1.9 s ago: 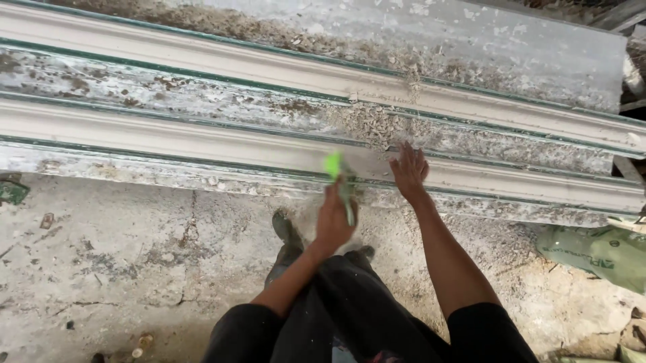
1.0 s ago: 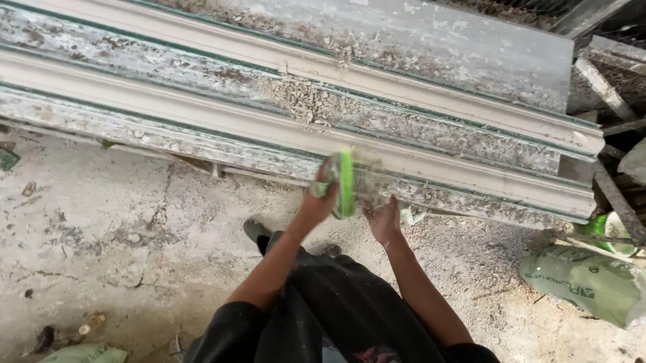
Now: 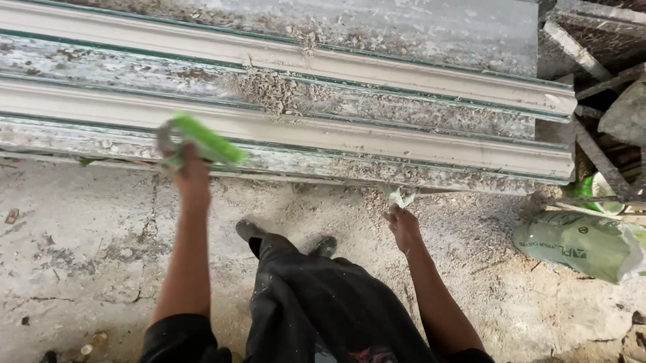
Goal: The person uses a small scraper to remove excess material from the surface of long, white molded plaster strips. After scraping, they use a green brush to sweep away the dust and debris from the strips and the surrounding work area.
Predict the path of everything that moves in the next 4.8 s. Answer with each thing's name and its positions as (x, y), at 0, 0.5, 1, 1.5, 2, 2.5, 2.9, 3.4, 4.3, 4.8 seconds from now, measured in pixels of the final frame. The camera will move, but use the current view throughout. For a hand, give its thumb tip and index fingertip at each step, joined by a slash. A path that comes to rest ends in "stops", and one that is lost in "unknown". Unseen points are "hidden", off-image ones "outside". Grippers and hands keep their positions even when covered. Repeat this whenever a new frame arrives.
green scrub brush: (202, 141) (357, 202) (260, 203) (240, 154) (197, 118) (182, 75) (280, 101) (166, 73) (298, 77) (234, 55)
left hand: (198, 146)/(184, 134) (350, 197)/(345, 172) (248, 206)/(230, 190) (229, 160)/(216, 140) (198, 117)/(191, 115) (170, 71)/(165, 62) (277, 96)/(262, 77) (174, 76)/(159, 67) (295, 75)/(288, 54) (221, 37)/(220, 40)
right hand: (396, 205)/(389, 212) (375, 193)/(365, 196) (310, 176)/(314, 167) (307, 171)/(311, 171) (313, 135)/(313, 136) (316, 108)/(322, 93) (312, 106)/(321, 90) (314, 105)/(324, 88) (317, 111)/(324, 92) (311, 112)/(319, 90)

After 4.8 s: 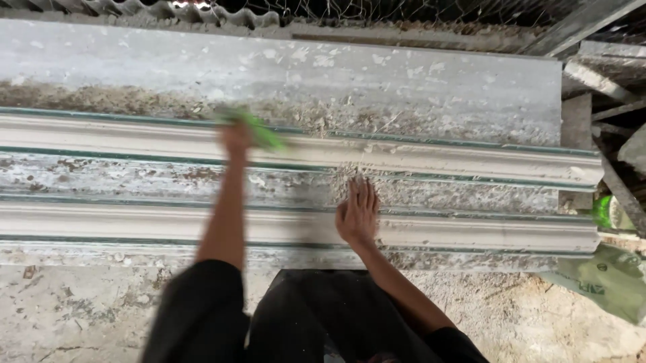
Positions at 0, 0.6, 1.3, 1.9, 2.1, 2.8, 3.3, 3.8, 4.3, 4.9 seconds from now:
green scrub brush: (252, 129) (260, 108) (424, 102) (428, 113) (455, 95) (407, 157) (245, 175) (356, 220) (325, 315) (279, 279)
left hand: (237, 114)/(236, 114) (249, 100)/(217, 82) (420, 105)/(410, 83) (433, 125)/(438, 96) (447, 101)/(455, 76) (396, 143)/(389, 123) (249, 174)/(219, 164) (360, 230)/(331, 211) (321, 329)/(290, 321) (276, 290)/(248, 274)
right hand: (344, 201)/(353, 177) (434, 134)/(434, 124) (435, 130)/(447, 113) (427, 136)/(443, 119) (431, 133)/(452, 117) (432, 137)/(437, 120) (447, 194)/(448, 188) (425, 204)/(423, 197) (425, 238)/(423, 228) (409, 252)/(426, 214)

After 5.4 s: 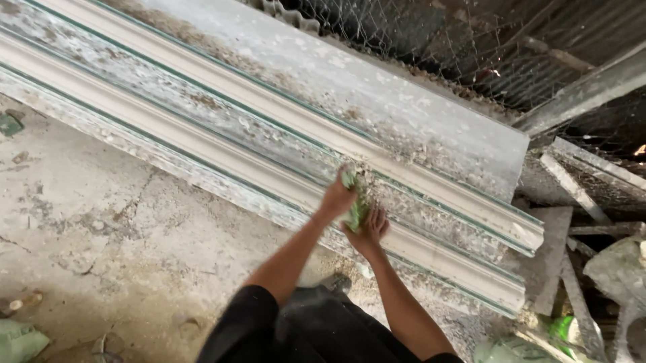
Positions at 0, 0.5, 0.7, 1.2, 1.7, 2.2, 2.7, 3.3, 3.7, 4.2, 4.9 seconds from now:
green scrub brush: (354, 199) (361, 190) (373, 191) (316, 157) (254, 102) (349, 141) (390, 172) (356, 126) (344, 73) (436, 128) (463, 138)
left hand: (351, 180)/(339, 159) (356, 177)/(350, 163) (364, 174)/(363, 155) (311, 156)/(300, 140) (272, 116)/(259, 101) (338, 140)/(334, 127) (384, 158)/(378, 141) (359, 120)/(345, 104) (343, 67)/(334, 63) (432, 133)/(426, 110) (452, 145)/(449, 121)
right hand: (340, 224)/(369, 200) (355, 227)/(389, 203) (375, 229)/(408, 206) (407, 215)/(425, 204) (408, 204)/(427, 196) (412, 201)/(428, 195) (405, 201)/(421, 193) (406, 202)/(423, 194) (406, 203)/(423, 193) (400, 208)/(419, 195) (409, 211)/(429, 200)

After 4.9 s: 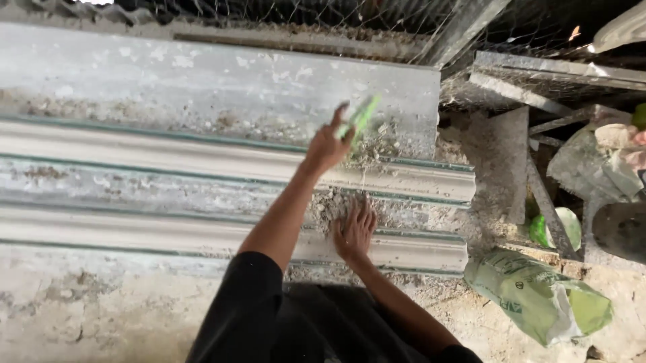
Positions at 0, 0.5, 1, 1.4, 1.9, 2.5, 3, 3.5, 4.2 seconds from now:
green scrub brush: (360, 120) (305, 156) (224, 121) (390, 156) (285, 97) (192, 158) (286, 219) (154, 328) (310, 326)
left hand: (350, 133)/(339, 105) (291, 147)/(289, 140) (229, 121)/(200, 106) (384, 147)/(364, 123) (296, 109)/(278, 97) (191, 159)/(169, 141) (280, 223)/(255, 205) (145, 333)/(122, 322) (311, 339)/(310, 323)
right hand: (338, 215)/(356, 194) (408, 168)/(412, 167) (419, 161)/(430, 145) (428, 160)/(437, 147) (433, 159)/(446, 147) (422, 189)/(422, 183) (370, 231)/(369, 222) (373, 275)/(372, 263) (334, 308)/(329, 268)

